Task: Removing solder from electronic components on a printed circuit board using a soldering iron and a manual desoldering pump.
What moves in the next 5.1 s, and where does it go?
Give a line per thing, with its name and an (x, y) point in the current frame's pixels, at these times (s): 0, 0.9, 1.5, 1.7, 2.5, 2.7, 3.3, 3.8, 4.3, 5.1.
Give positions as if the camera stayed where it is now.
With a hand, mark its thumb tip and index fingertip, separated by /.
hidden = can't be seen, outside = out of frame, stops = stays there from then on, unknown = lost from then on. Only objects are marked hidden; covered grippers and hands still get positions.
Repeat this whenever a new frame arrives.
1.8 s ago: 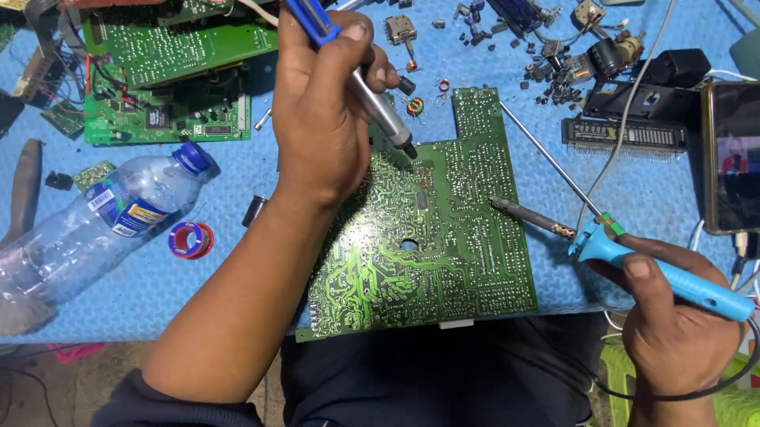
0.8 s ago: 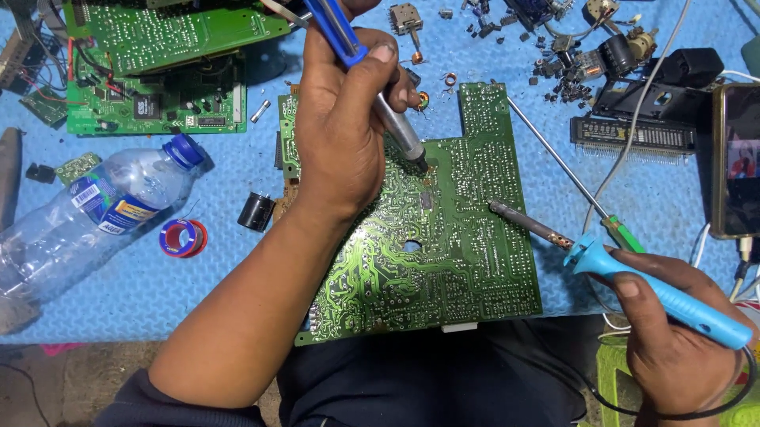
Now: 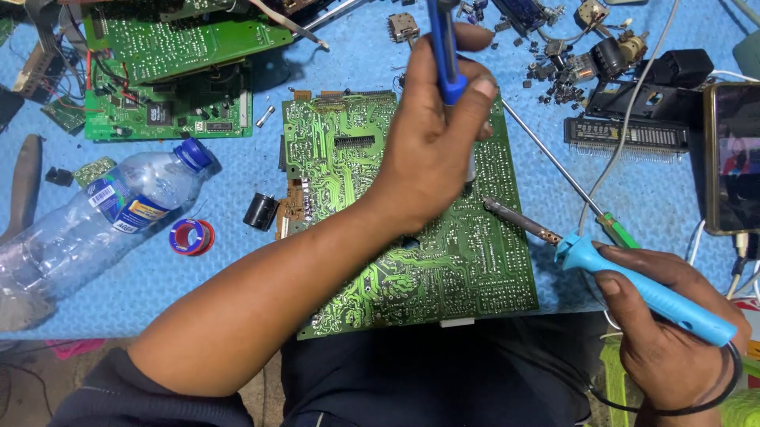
light blue soldering iron: (608, 270) (609, 273) (609, 274) (607, 273) (609, 276) (627, 274) (616, 270) (612, 272) stops
blue and silver desoldering pump: (452, 93) (434, 76) (475, 91) (480, 94) (505, 103) (418, 51) (380, 64) (384, 69) (431, 80) (433, 72)
left hand: (488, 85)/(483, 43) (445, 49)/(469, 36) (512, 85)/(509, 65) (517, 88)/(513, 65) (539, 109)/(553, 67) (453, 26)/(437, 12) (400, 50)/(388, 4) (403, 50)/(391, 7) (468, 70)/(459, 25) (457, 41)/(452, 11)
right hand: (604, 275)/(613, 255) (604, 279)/(614, 255) (602, 274)/(612, 254) (602, 277)/(613, 255) (611, 278)/(614, 261) (632, 275)/(632, 261) (618, 271)/(620, 253) (613, 273)/(619, 257) (612, 274)/(621, 254) (607, 278)/(615, 256)

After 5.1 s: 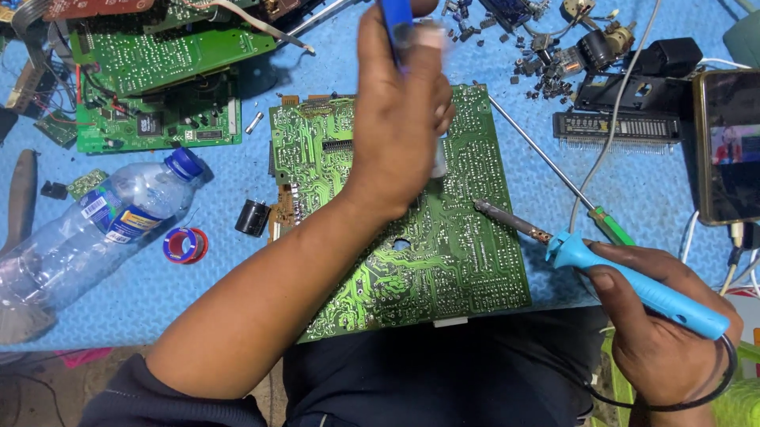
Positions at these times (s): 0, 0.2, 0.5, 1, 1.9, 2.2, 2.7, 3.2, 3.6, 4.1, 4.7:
blue and silver desoldering pump: (412, 74) (439, 87) (469, 103) (494, 113) (371, 64) (377, 74) (383, 78) (426, 90) (451, 90) (425, 76) (454, 86)
left hand: (434, 42)/(428, 12) (473, 73)/(472, 55) (509, 102)/(500, 83) (532, 120)/(527, 106) (393, 44)/(385, 9) (405, 63)/(399, 21) (408, 67)/(403, 29) (462, 88)/(457, 53) (483, 83)/(485, 55) outside/(461, 53) (494, 72)/(483, 47)
right hand: (598, 272)/(606, 250) (598, 273)/(605, 249) (598, 272)/(606, 250) (598, 271)/(604, 250) (615, 266)/(617, 252) (613, 265)/(615, 252) (612, 264)/(615, 248) (605, 264)/(610, 250) stops

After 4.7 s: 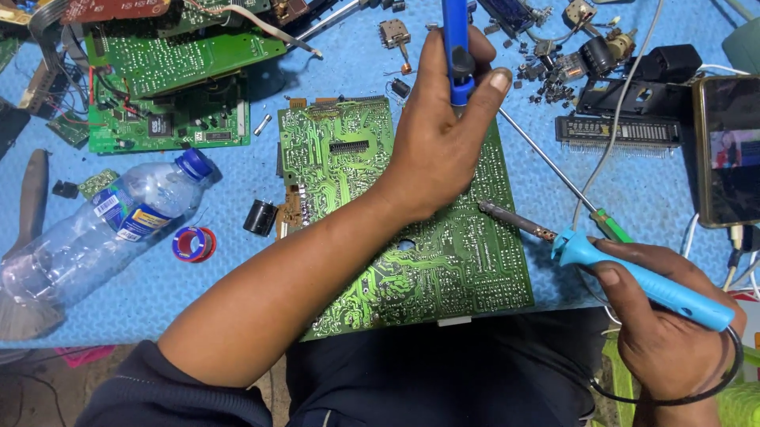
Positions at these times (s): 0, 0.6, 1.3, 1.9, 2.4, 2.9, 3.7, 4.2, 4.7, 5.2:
blue and silver desoldering pump: (461, 90) (482, 104) (403, 78) (393, 78) (423, 82) (441, 87) (442, 87) (440, 87) (439, 87) (447, 87)
left hand: (500, 77)/(489, 52) (523, 103)/(513, 85) (435, 62)/(415, 4) (420, 62)/outside (454, 68)/(436, 16) (474, 74)/(459, 7) (476, 72)/(462, 10) (473, 74)/(462, 10) (474, 75)/(463, 10) (480, 75)/(471, 9)
right hand: (604, 265)/(609, 250) (604, 264)/(609, 249) (610, 269)/(615, 253) (607, 273)/(615, 253) (603, 275)/(618, 255) (603, 273)/(609, 258) (601, 279)/(611, 262) (605, 282)/(612, 265) (600, 281)/(608, 263) (595, 278)/(606, 261)

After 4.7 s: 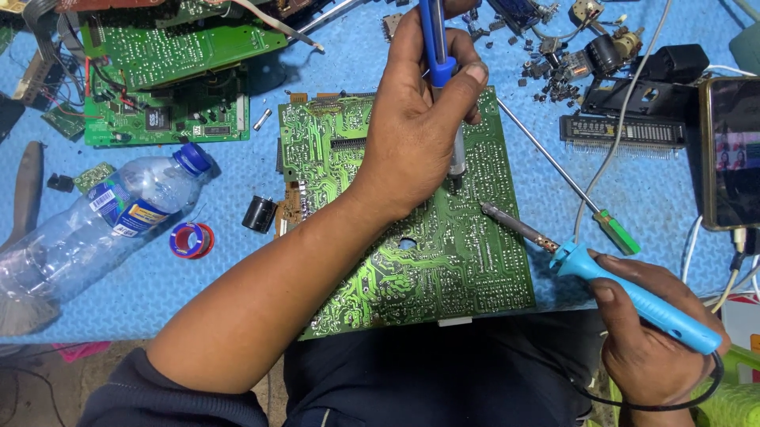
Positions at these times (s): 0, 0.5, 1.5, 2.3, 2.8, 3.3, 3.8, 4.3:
light blue soldering iron: (600, 278) (599, 276) (600, 276) (599, 277) (599, 278) (599, 278) (628, 276) (606, 273)
blue and silver desoldering pump: (443, 83) (451, 83) (451, 83) (455, 84) (457, 100) (488, 126) (375, 62) (366, 81)
left hand: (479, 70)/(470, 3) (486, 71)/(478, 2) (489, 73)/(479, 7) (493, 75)/(483, 9) (489, 100)/(484, 60) (523, 134)/(519, 104) outside/(399, 13) outside/(353, 15)
right hand: (602, 282)/(610, 265) (597, 280)/(609, 262) (599, 280)/(611, 263) (596, 284)/(610, 263) (595, 285)/(609, 264) (595, 280)/(605, 263) (639, 279)/(646, 264) (608, 279)/(616, 260)

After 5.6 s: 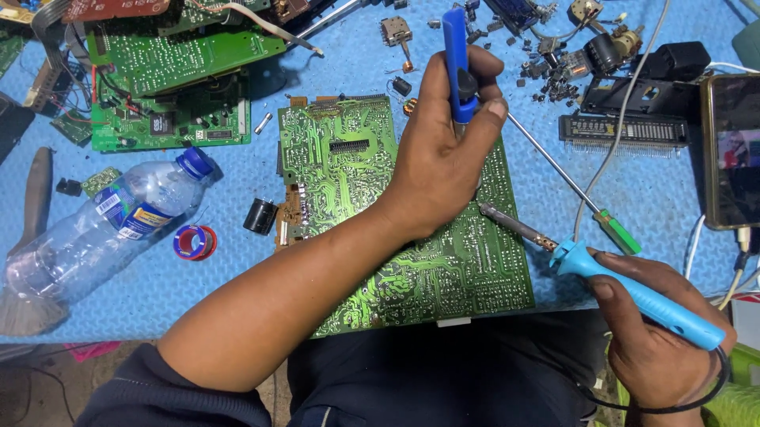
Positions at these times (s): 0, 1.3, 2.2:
light blue soldering iron: (601, 275) (627, 268) (608, 174)
blue and silver desoldering pump: (464, 104) (321, 65) (307, 103)
left hand: (497, 104)/(495, 69) (321, 35)/(314, 9) (348, 90)/(354, 55)
right hand: (600, 280)/(608, 262) (635, 273)/(643, 257) (575, 219)/(592, 212)

